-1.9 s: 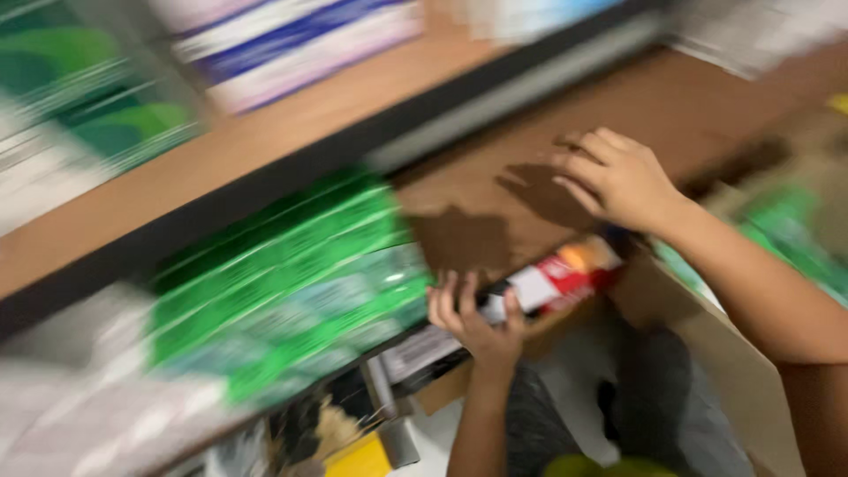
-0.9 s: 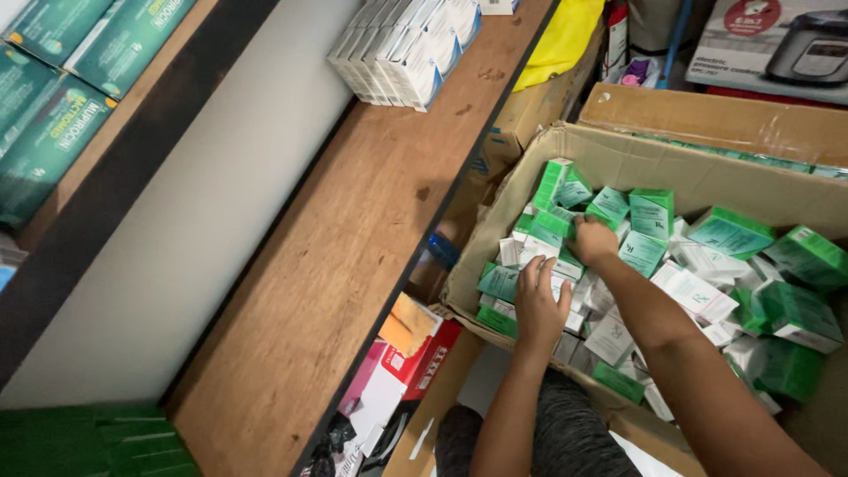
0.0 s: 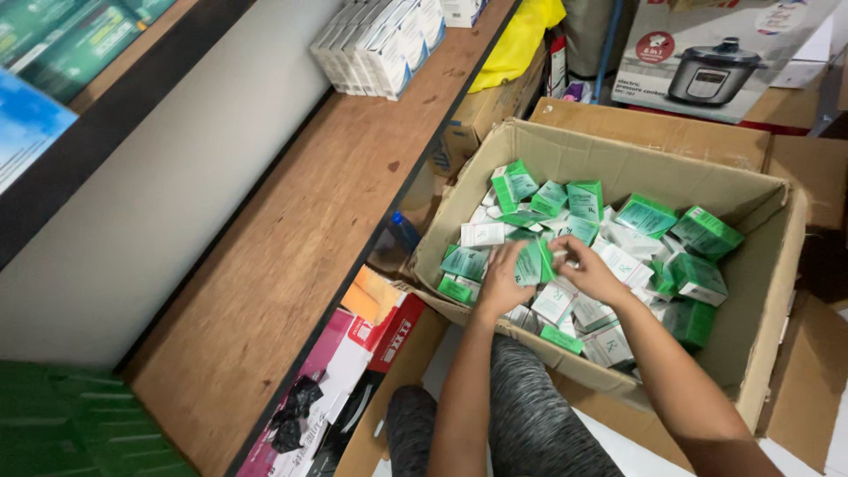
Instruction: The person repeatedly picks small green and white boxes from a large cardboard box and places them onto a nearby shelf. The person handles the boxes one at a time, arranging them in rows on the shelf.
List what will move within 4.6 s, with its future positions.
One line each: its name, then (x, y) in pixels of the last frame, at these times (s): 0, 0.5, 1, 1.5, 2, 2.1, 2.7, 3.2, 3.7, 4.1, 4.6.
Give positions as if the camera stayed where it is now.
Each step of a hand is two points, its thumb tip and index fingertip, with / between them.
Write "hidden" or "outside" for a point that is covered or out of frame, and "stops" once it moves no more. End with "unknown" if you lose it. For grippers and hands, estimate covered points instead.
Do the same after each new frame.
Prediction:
small green and white medicine box: (533, 261) (542, 246) (539, 236) (532, 254) (530, 251) (529, 251) (538, 252) (537, 252) (543, 253) stops
left hand: (532, 284)/(525, 239) (533, 283)/(527, 236) (531, 274)/(524, 228) (524, 271)/(527, 245) (534, 273)/(521, 241) (532, 272)/(517, 244) (528, 277)/(532, 257) (544, 288)/(522, 246) (531, 283)/(526, 252) (538, 287)/(521, 238) (536, 284)/(515, 235)
right hand: (555, 263)/(550, 245) (570, 254)/(564, 230) (564, 256)/(556, 244) (563, 267)/(552, 253) (546, 276)/(530, 262) (550, 265)/(540, 260) (547, 274)/(540, 260) (536, 261)/(536, 257) (556, 258)/(552, 252) (541, 267)/(536, 262) (538, 269)/(528, 251)

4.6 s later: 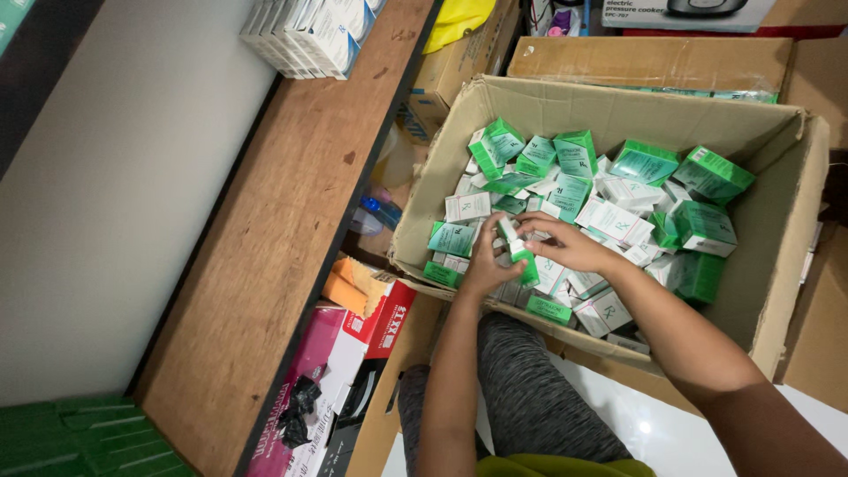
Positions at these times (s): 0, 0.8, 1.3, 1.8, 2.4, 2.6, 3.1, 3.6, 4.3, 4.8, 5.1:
small green and white medicine box: (518, 252) (512, 235) (353, 307) outside hidden hidden hidden hidden hidden hidden hidden
small green and white medicine box: (452, 238) (452, 238) (452, 238) (452, 238) (452, 238) (452, 238) (452, 238) (452, 238) (452, 238) (432, 242) (455, 209)
left hand: (525, 262)/(498, 212) (534, 260)/(526, 226) (394, 319)/(319, 325) outside outside outside outside outside (418, 230)/(401, 216) (414, 244)/(403, 233) (458, 236)/(412, 223)
right hand: (525, 247)/(513, 229) (526, 251)/(516, 230) (391, 302)/(370, 284) outside outside outside outside outside (555, 239)/(549, 225) (442, 252)/(446, 223) (465, 234)/(467, 195)

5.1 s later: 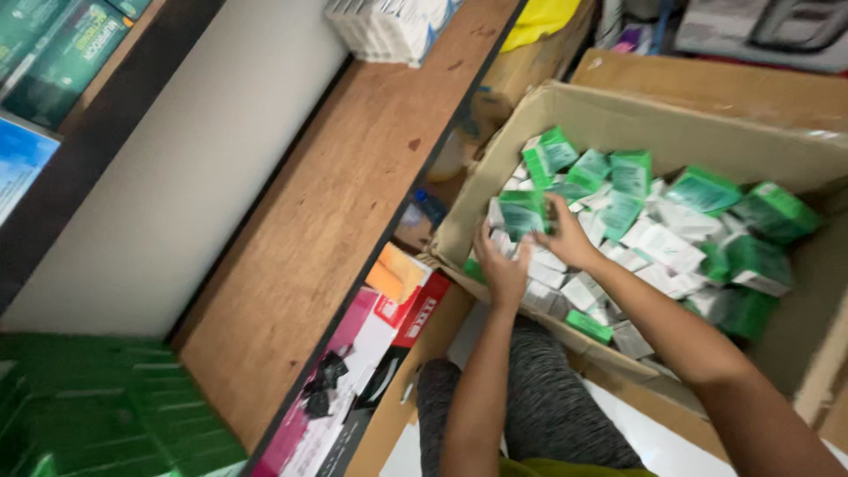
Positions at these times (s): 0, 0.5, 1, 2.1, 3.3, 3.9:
small green and white medicine box: (522, 213) (600, 256) (579, 256) (585, 281) (587, 268) (589, 258)
left hand: (532, 242)/(487, 222) (596, 279)/(603, 226) (583, 280)/(582, 224) (581, 276)/(585, 262) (576, 291)/(588, 257) (569, 285)/(578, 248)
right hand: (531, 241)/(540, 202) (607, 258)/(613, 227) (620, 244)/(611, 234) (614, 278)/(601, 269) (597, 269)/(587, 268) (616, 254)/(609, 255)

